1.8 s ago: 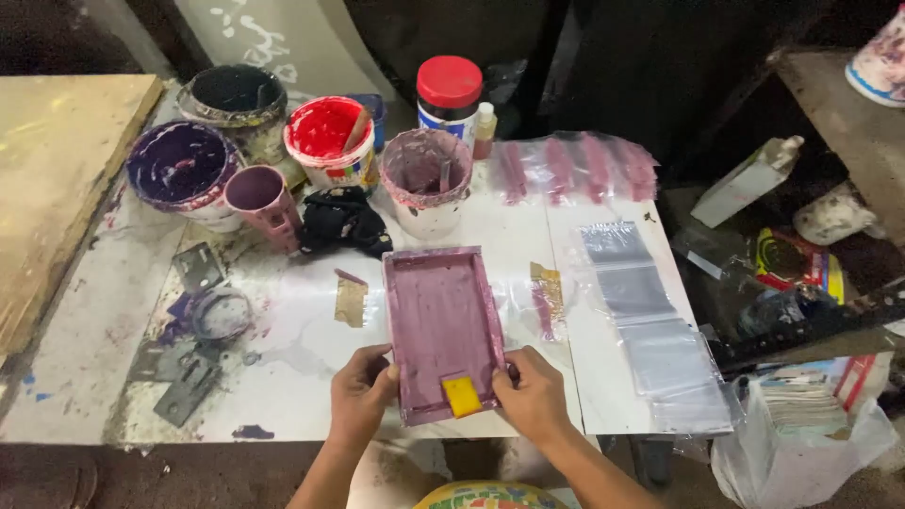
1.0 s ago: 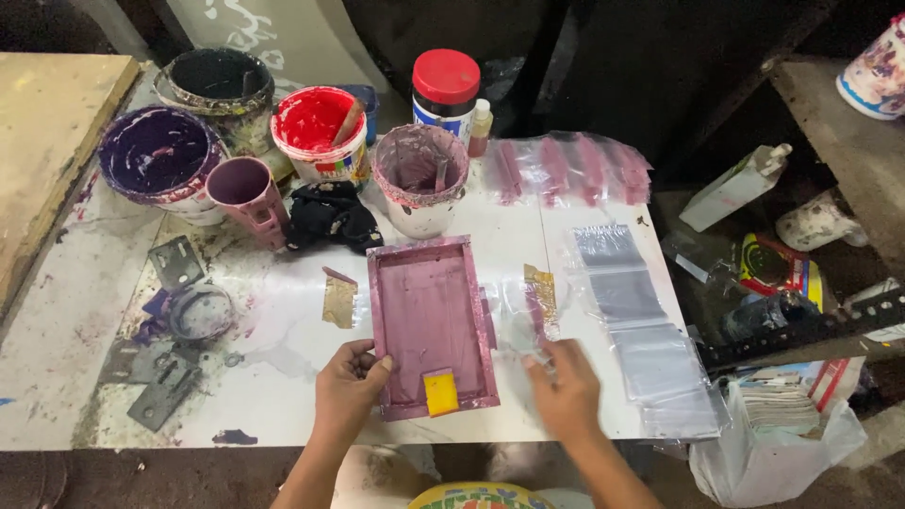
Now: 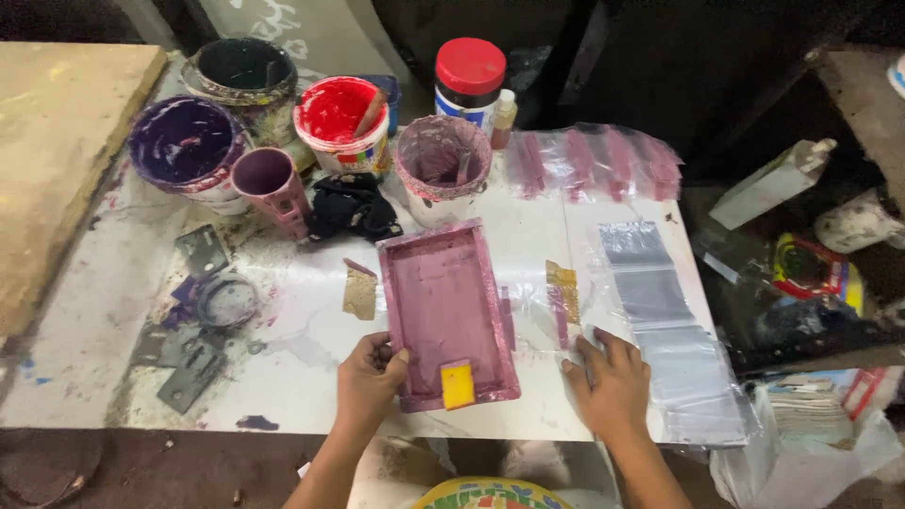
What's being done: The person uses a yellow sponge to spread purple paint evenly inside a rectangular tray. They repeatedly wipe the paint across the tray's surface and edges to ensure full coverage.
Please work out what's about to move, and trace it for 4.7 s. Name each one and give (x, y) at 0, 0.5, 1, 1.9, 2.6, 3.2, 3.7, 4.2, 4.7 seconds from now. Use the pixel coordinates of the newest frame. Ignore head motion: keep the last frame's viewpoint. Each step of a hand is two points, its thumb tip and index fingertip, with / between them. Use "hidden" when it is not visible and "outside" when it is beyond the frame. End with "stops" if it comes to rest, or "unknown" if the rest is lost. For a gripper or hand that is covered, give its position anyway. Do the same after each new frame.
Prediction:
purple rectangular tray frame: (447, 317) (485, 336) (437, 325) (487, 343) (449, 324) (460, 318) stops
left hand: (402, 352)/(397, 340) (436, 362)/(430, 343) (392, 359)/(384, 346) (440, 370)/(430, 349) (403, 349)/(405, 338) (416, 343)/(409, 325) (423, 341)/(417, 324) (413, 344)/(405, 328) (416, 343)/(407, 324)
right hand: (570, 366)/(578, 343) (564, 386)/(561, 360) (561, 366)/(572, 340) (576, 390)/(566, 364) (512, 398)/(509, 371) (513, 390)/(516, 359) stops

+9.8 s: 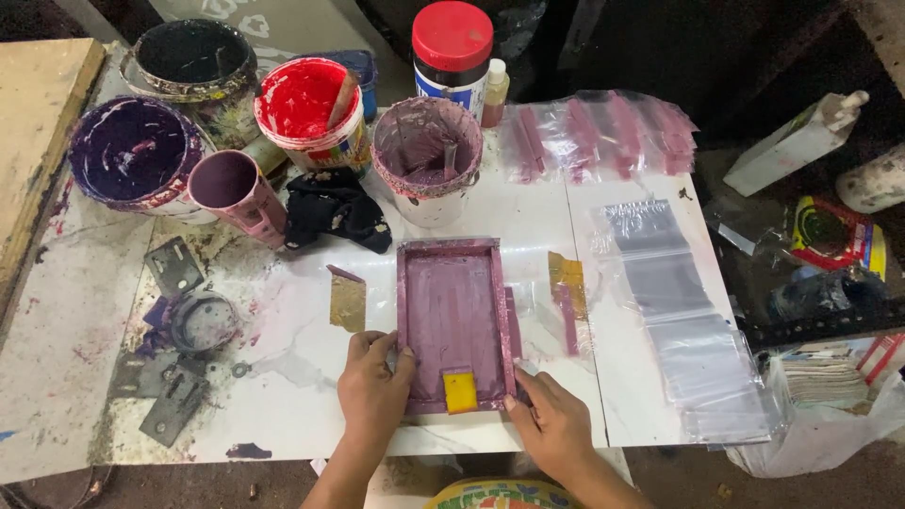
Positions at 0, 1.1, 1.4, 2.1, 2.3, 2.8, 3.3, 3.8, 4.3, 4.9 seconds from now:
yellow sponge squeegee: (460, 392) (460, 392) (460, 392) (460, 392) (460, 392) (460, 392) (460, 392) (460, 392) (460, 392) (451, 372)
left hand: (406, 352)/(395, 337) (406, 354)/(396, 337) (406, 353)/(394, 337) (395, 350)/(379, 326) (367, 352)/(361, 331) (385, 361)/(393, 331) (385, 363)/(372, 328) (420, 378)/(390, 327) (426, 405)/(398, 343) (432, 404)/(404, 348)
right hand: (511, 403)/(516, 371) (510, 399)/(516, 368) (511, 398)/(516, 368) (509, 399)/(510, 366) (511, 400)/(511, 362) (509, 401)/(510, 363) (509, 400)/(510, 364) (519, 402)/(525, 374) (502, 422)/(503, 389) (448, 378)/(462, 377)

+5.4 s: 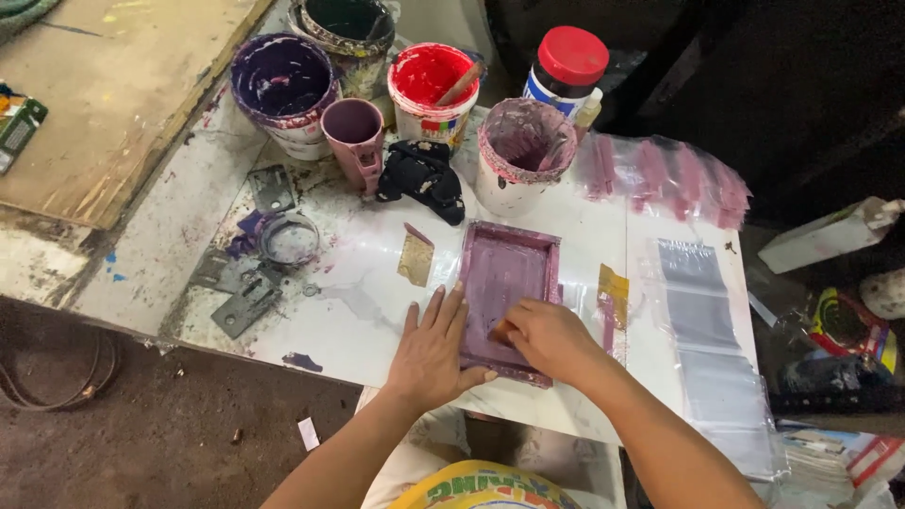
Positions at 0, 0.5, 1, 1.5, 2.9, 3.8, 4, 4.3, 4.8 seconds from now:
yellow sponge squeegee: (501, 332) (495, 314) (497, 338) (522, 357) (519, 262) (488, 236) (487, 244) (484, 331) (513, 256)
right hand: (509, 332)/(517, 336) (498, 311)/(507, 318) (497, 339)/(507, 346) (522, 349)/(531, 355) (515, 260)/(520, 263) (487, 238)/(488, 239) (483, 251)/(484, 254) (485, 336)/(488, 339) (512, 259)/(514, 256)

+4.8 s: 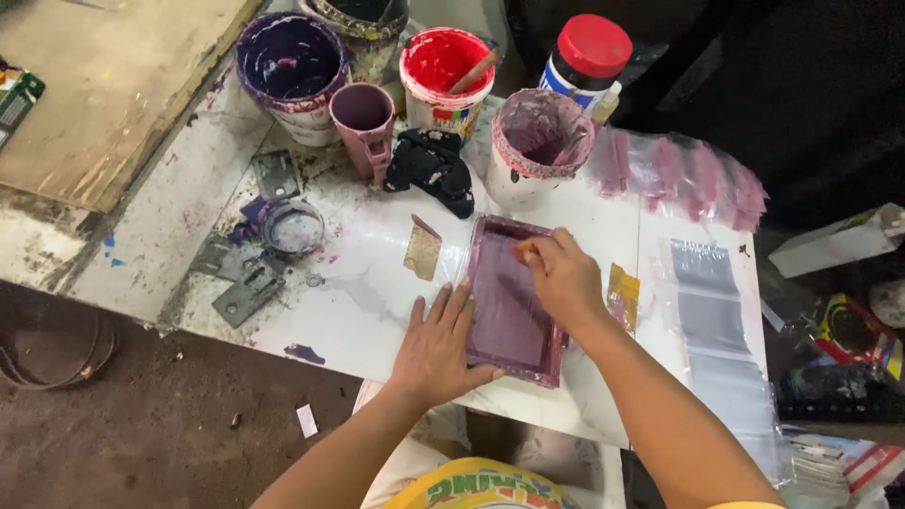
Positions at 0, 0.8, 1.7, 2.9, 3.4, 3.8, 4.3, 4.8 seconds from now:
yellow sponge squeegee: (525, 252) (506, 261) (538, 295) (540, 252) (517, 299) (530, 258) (510, 342) (519, 250)
right hand: (525, 255)/(527, 253) (505, 259)/(509, 262) (544, 293)/(547, 290) (543, 256)/(547, 252) (518, 300)/(523, 304) (535, 263)/(536, 261) (516, 349)/(510, 347) (518, 256)/(520, 252)

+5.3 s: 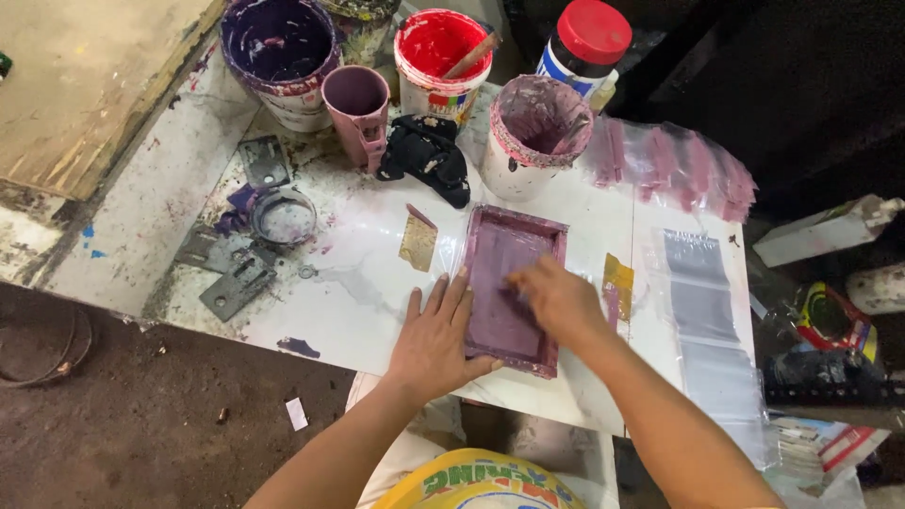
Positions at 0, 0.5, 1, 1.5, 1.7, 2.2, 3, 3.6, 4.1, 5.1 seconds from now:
yellow sponge squeegee: (515, 284) (505, 320) (522, 239) (509, 326) (525, 256) (506, 330) (501, 310) (533, 241) (510, 315) (517, 267)
right hand: (520, 284)/(513, 284) (506, 327)/(503, 326) (523, 242)/(525, 240) (511, 328)/(511, 328) (528, 259)/(532, 254) (510, 335)/(507, 332) (502, 315)/(503, 315) (535, 246)/(535, 241) (509, 317)/(509, 315) (521, 267)/(520, 261)

